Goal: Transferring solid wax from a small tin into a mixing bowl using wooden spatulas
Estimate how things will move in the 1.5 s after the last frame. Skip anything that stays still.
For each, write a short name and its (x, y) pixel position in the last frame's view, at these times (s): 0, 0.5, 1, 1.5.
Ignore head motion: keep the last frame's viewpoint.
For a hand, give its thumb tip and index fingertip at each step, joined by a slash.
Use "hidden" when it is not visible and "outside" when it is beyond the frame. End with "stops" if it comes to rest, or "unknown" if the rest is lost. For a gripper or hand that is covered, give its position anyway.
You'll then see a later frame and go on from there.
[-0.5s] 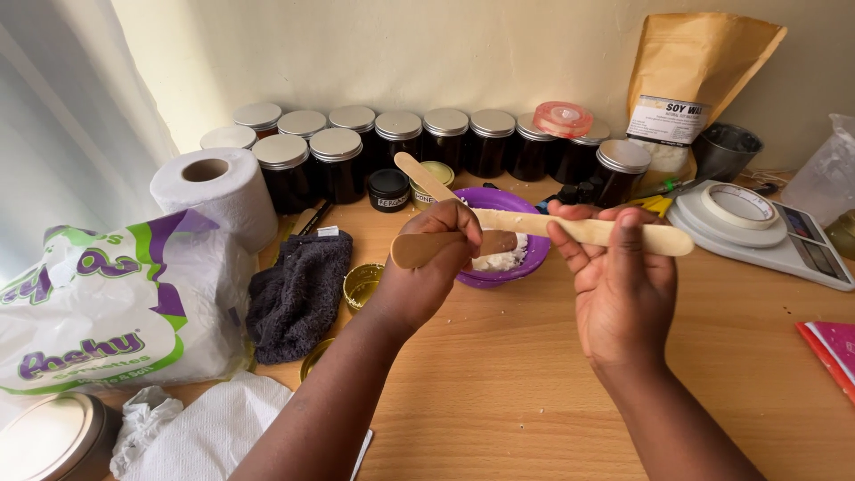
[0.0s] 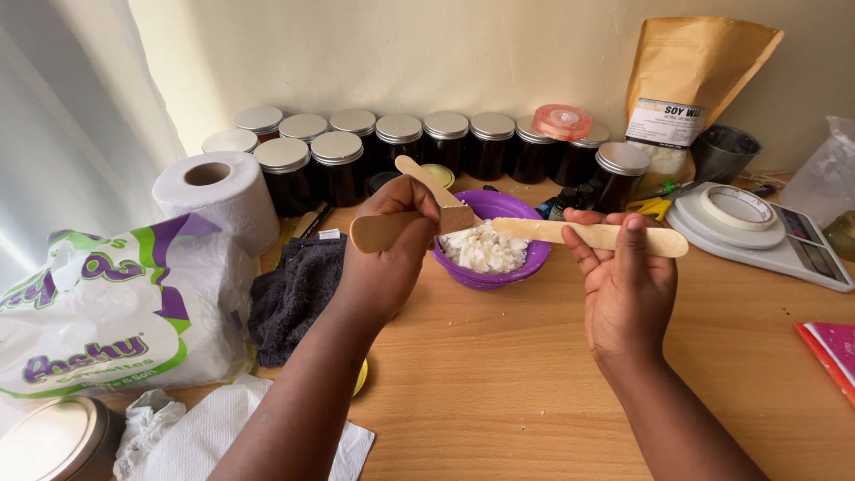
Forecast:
wooden spatula: (412, 226) (401, 225) (445, 212) (444, 224)
wooden spatula: (589, 235) (547, 242) (542, 247) (543, 250)
left hand: (426, 221)/(438, 220) (416, 221)/(406, 202) (448, 208)/(427, 221) (465, 204)/(433, 222)
right hand: (636, 219)/(614, 220) (619, 231)/(584, 225) (582, 238)/(563, 243) (552, 286)/(540, 282)

